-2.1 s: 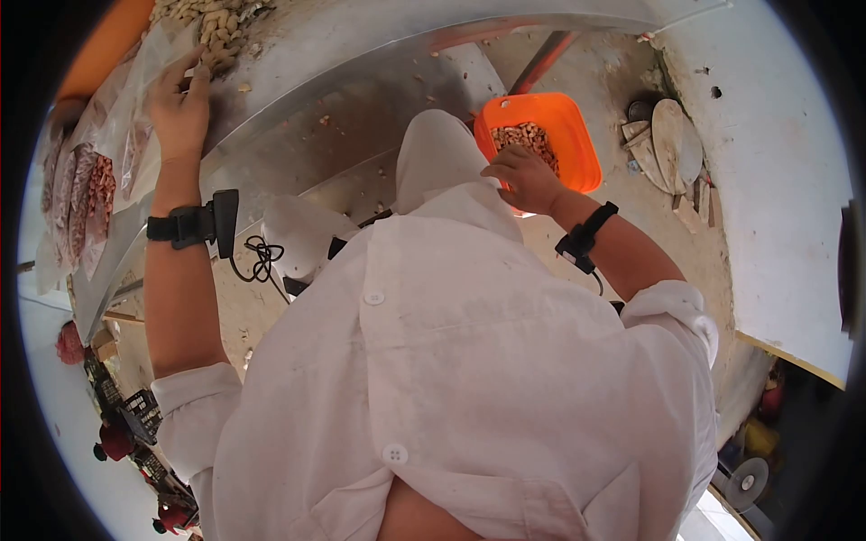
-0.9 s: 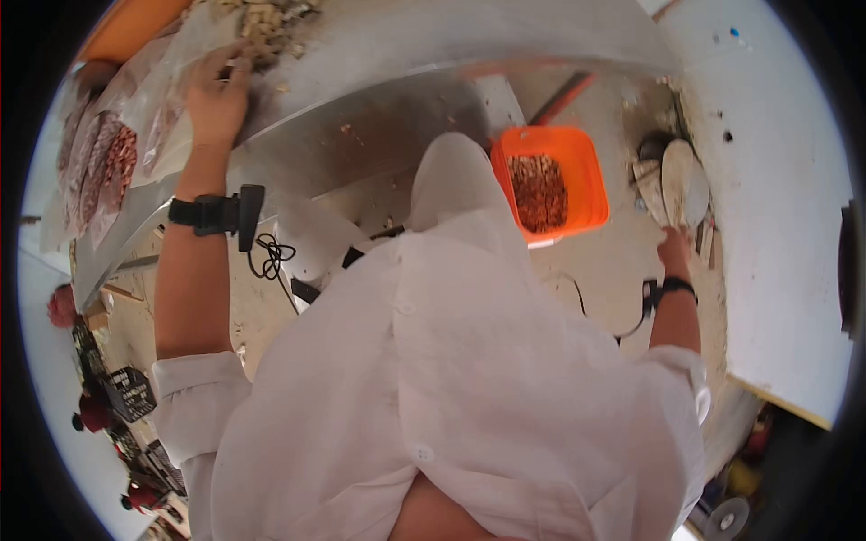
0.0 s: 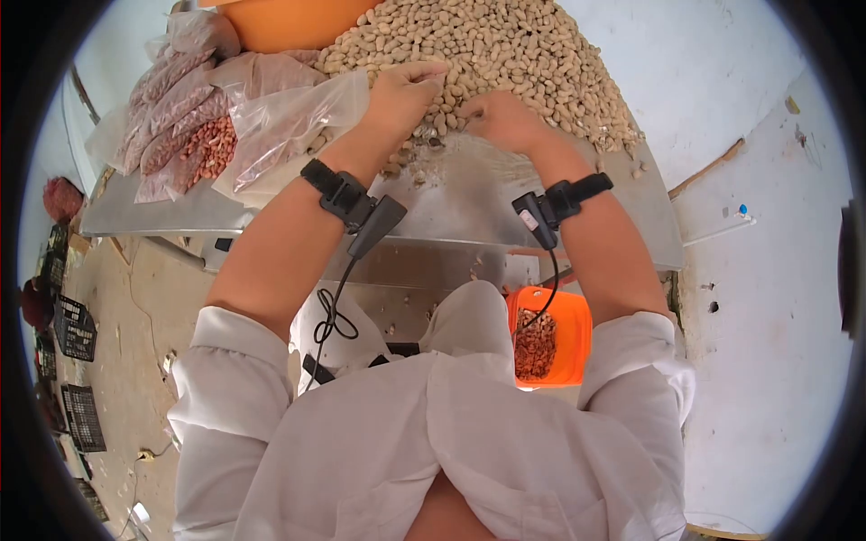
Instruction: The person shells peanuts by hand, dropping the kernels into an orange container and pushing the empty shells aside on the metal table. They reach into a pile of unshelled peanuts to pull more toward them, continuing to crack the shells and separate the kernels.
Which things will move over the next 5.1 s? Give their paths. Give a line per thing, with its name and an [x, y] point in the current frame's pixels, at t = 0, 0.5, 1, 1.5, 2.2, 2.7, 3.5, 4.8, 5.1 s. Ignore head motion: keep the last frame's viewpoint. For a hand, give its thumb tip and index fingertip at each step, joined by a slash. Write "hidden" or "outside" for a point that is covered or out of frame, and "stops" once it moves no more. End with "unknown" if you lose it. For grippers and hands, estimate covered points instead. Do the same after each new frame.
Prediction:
left hand: [441, 81]/[446, 69] [449, 80]/[455, 70] [463, 92]/[466, 87] [465, 94]/[466, 88] [476, 91]/[474, 90] [475, 90]/[478, 92] [449, 83]/[460, 89] [434, 79]/[443, 76] [461, 92]/[470, 92]
right hand: [473, 125]/[462, 115] [462, 114]/[458, 109] [476, 86]/[473, 80] [478, 85]/[467, 83] [450, 108]/[441, 110] [466, 97]/[456, 87] [465, 99]/[460, 84] [459, 124]/[450, 115] [472, 93]/[466, 85]

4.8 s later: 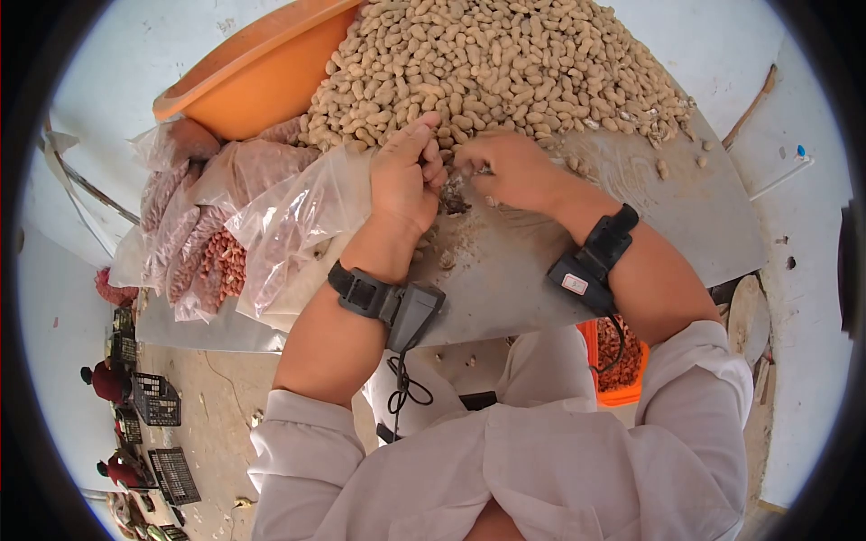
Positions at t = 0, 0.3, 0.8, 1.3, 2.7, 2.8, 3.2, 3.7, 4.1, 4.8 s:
peanut pod: hidden [473, 126] [473, 132] [468, 141] [448, 127] [443, 132] [453, 137] hidden hidden hidden
left hand: [423, 128]/[435, 118] [462, 139]/[475, 131] [474, 139]/[484, 131] [474, 150]/[479, 147] [445, 133]/[458, 144] [443, 136]/[454, 146] [438, 139]/[450, 145] [455, 154]/[471, 138] [459, 150]/[472, 139] [459, 148]/[472, 137]
right hand: [477, 172]/[463, 164] [476, 136]/[466, 125] [476, 129]/[468, 124] [474, 136]/[470, 140] [473, 135]/[469, 129] [468, 145]/[463, 129] [475, 143]/[465, 133] [517, 132]/[503, 123] [526, 138]/[514, 132] [533, 128]/[529, 124]

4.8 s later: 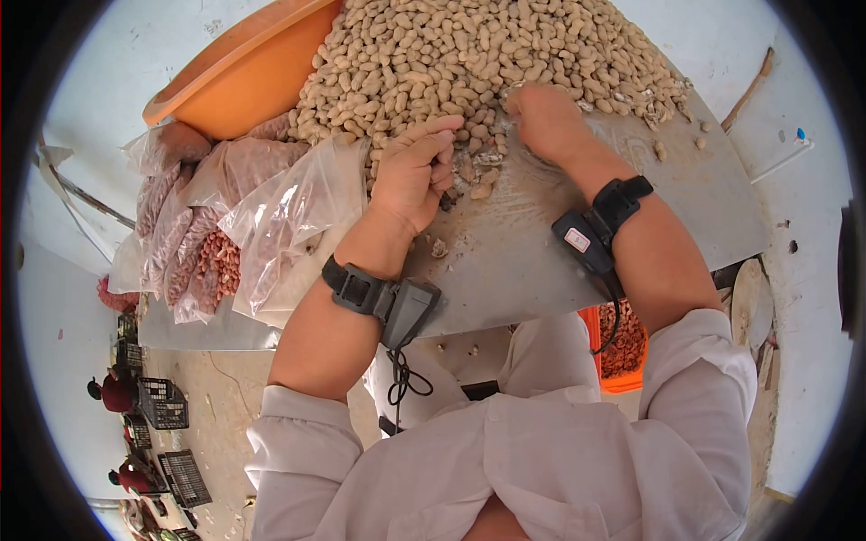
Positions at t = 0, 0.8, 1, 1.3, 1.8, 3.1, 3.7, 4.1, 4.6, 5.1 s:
peanut pod: hidden [461, 125] [453, 125] [451, 130] [460, 126] [456, 115] [441, 144] hidden hidden hidden
left hand: [447, 134]/[459, 122] [454, 121]/[464, 123] [446, 121]/[454, 126] [452, 130]/[455, 135] [450, 125]/[463, 137] [442, 118]/[461, 115] [432, 127]/[441, 136] [449, 131]/[461, 138] [416, 118]/[440, 119] [418, 118]/[437, 114]
right hand: [525, 111]/[520, 108] [464, 125]/[462, 118] [458, 127]/[453, 120] [452, 133]/[444, 121] [470, 139]/[448, 126] [459, 123]/[450, 113] [454, 149]/[433, 131] [459, 138]/[449, 127] [504, 111]/[494, 100] [497, 134]/[480, 120]

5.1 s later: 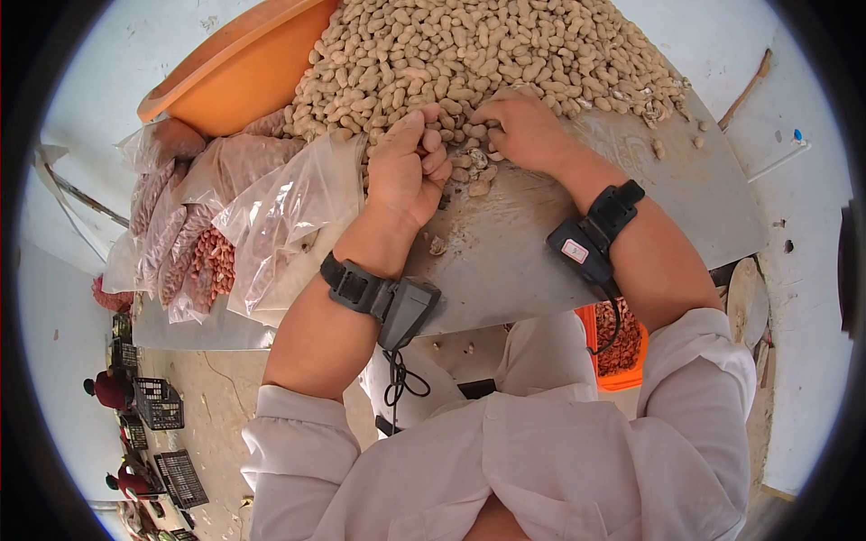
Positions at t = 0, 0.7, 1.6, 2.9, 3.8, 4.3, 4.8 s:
handful of red peanut kernels: hidden hidden hidden [440, 155] [435, 154] [426, 149] [421, 148]
bunch of empty peanut shells: hidden [479, 167] [479, 167] [479, 167] [479, 167] [481, 172] [527, 158]
left hand: [416, 114]/[436, 110] [444, 116]/[451, 122] [465, 120]/[479, 117] [442, 126]/[458, 135] [441, 123]/[466, 121] [428, 116]/[451, 114] [425, 116]/[445, 110]
right hand: [495, 131]/[478, 117] [471, 123]/[462, 106] [459, 134]/[466, 123] [464, 129]/[455, 116] [495, 115]/[490, 109] [485, 187]/[477, 176] [505, 140]/[507, 140]

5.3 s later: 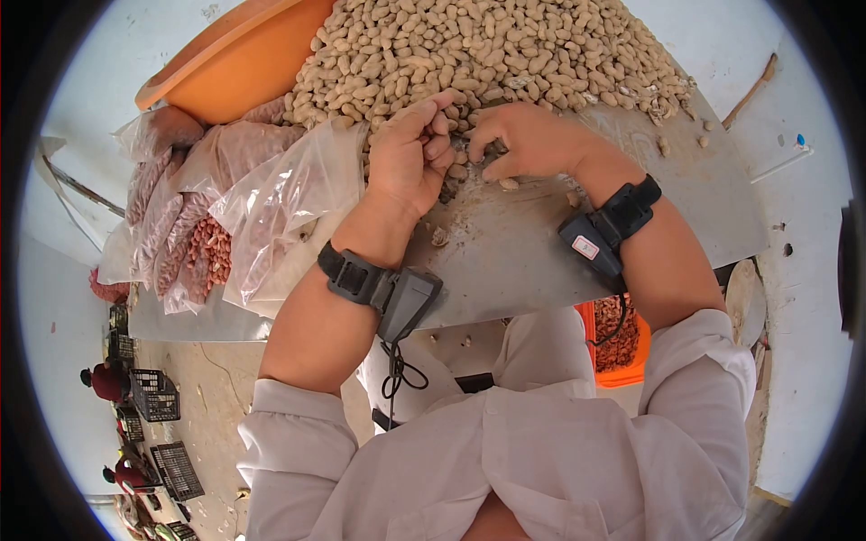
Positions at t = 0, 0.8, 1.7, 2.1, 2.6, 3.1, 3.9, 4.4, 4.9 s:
peanut pod: hidden hidden [473, 113] [475, 102] [472, 108] [469, 109] [451, 107] [450, 100] [442, 104]
left hand: [430, 104]/[449, 98] [425, 105]/[438, 93] [463, 111]/[472, 98] [468, 111]/[474, 106] [476, 117]/[475, 110] [467, 117]/[478, 121] [449, 107]/[465, 110] [441, 103]/[450, 113] [436, 107]/[448, 111]
right hand: [495, 175]/[487, 160] [537, 116]/[529, 106] [480, 112]/[476, 106] [484, 104]/[475, 97] [476, 106]/[473, 105] [475, 105]/[475, 108] [462, 102]/[462, 106] [467, 102]/[461, 103] [469, 114]/[452, 102]

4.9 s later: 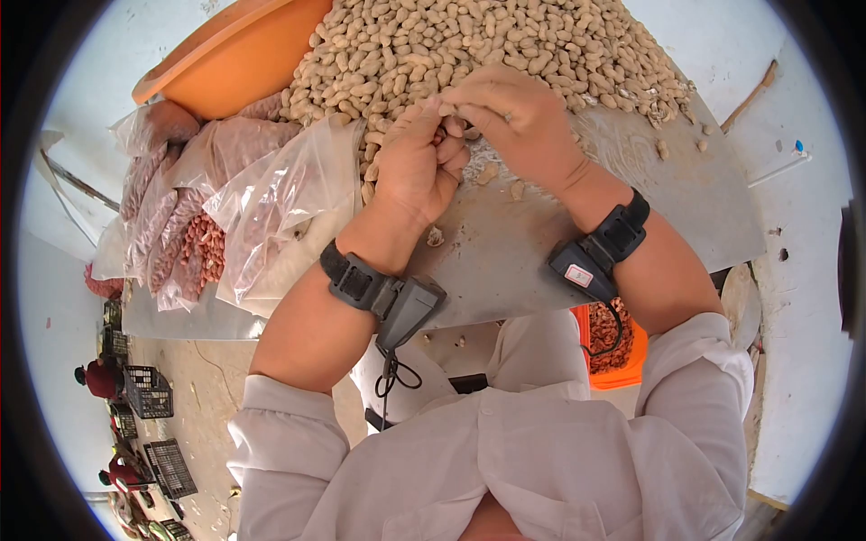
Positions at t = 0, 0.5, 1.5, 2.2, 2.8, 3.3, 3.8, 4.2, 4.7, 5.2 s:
peanut pod: hidden hidden hidden hidden [469, 101] [460, 104] [461, 106] [463, 96] [466, 92] [454, 110]
handful of red peanut kernels: [440, 135] [437, 134] hidden hidden hidden [427, 127] [429, 125] [427, 122] [423, 120] [438, 139]
left hand: [434, 106]/[447, 109] [426, 98]/[449, 109] [425, 98]/[445, 99] [432, 99]/[453, 102] [458, 108]/[468, 102] [459, 112]/[461, 106] [459, 109]/[460, 113] [454, 104]/[461, 100] [449, 100]/[456, 94] [443, 109]/[454, 112]
right hand: [468, 113]/[452, 100] [479, 94]/[465, 83] [568, 113]/[566, 109] [535, 121]/[532, 112] [483, 108]/[476, 98] [473, 112]/[470, 107] [474, 110]/[473, 122] [474, 94]/[461, 100] [475, 86]/[460, 95] [466, 107]/[462, 100]

